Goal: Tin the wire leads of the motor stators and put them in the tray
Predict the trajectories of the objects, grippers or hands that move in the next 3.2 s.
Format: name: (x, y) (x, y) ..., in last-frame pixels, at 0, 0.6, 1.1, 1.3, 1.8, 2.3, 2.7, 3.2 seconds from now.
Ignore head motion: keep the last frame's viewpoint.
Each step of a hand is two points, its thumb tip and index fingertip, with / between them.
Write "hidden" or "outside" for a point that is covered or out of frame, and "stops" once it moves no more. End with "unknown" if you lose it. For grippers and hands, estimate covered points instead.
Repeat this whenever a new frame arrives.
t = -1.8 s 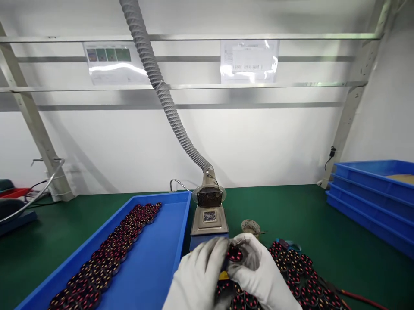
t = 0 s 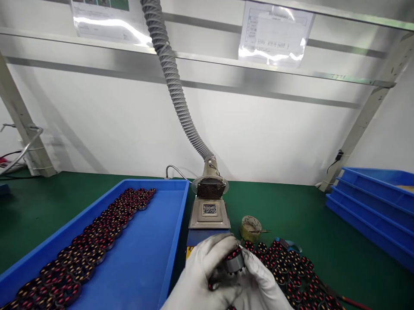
black motor stator with red windings: (233, 260) (227, 263) (234, 257) (233, 264) (229, 260) (230, 262) (230, 263) (224, 269)
left hand: (227, 282)/(232, 238) (216, 248)/(214, 240) (225, 278)/(226, 239) (236, 278)/(236, 254) (216, 264)/(222, 255) (224, 252)/(225, 238) (221, 246)/(215, 233) (222, 252)/(216, 239)
right hand: (241, 251)/(232, 247) (233, 259)/(224, 246) (244, 252)/(229, 250) (241, 250)/(231, 254) (240, 258)/(226, 246) (225, 277)/(224, 269) (232, 273)/(240, 266) (228, 283)/(235, 273)

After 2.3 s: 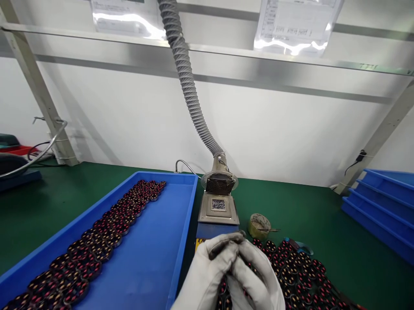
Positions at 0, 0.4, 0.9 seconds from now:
black motor stator with red windings: (242, 256) (242, 258) (236, 263)
left hand: (238, 246)/(238, 232) (233, 240)/(227, 227) (234, 246)/(228, 233)
right hand: (236, 271)/(236, 262) (243, 268)/(253, 261) (239, 277)/(248, 268)

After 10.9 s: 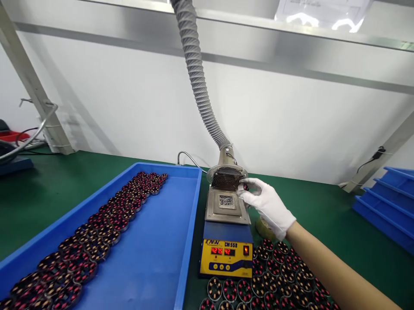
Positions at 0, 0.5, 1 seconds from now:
black motor stator with red windings: (243, 189) (252, 247) outside
right hand: (238, 190)/(238, 184) (259, 233)/(254, 242) (259, 294)/(238, 273)

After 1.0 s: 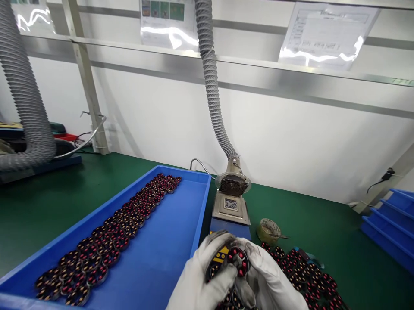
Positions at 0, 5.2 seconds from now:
black motor stator with red windings: (237, 262) (270, 254)
right hand: (246, 248)/(235, 240) (281, 255)/(276, 250)

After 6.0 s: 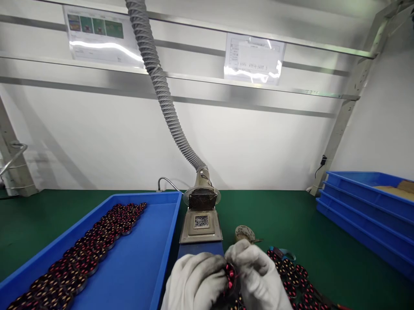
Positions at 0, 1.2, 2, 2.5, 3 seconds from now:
black motor stator with red windings: (230, 277) (223, 265) (215, 273) (220, 272) (218, 278)
left hand: (219, 288)/(222, 281) (208, 280)/(211, 247) (205, 264)/(207, 265) (197, 260)/(199, 257) (216, 273)/(216, 267)
right hand: (245, 267)/(245, 263) (235, 260)/(220, 256) (220, 269)/(216, 258) (231, 268)/(214, 260) (235, 269)/(231, 262)

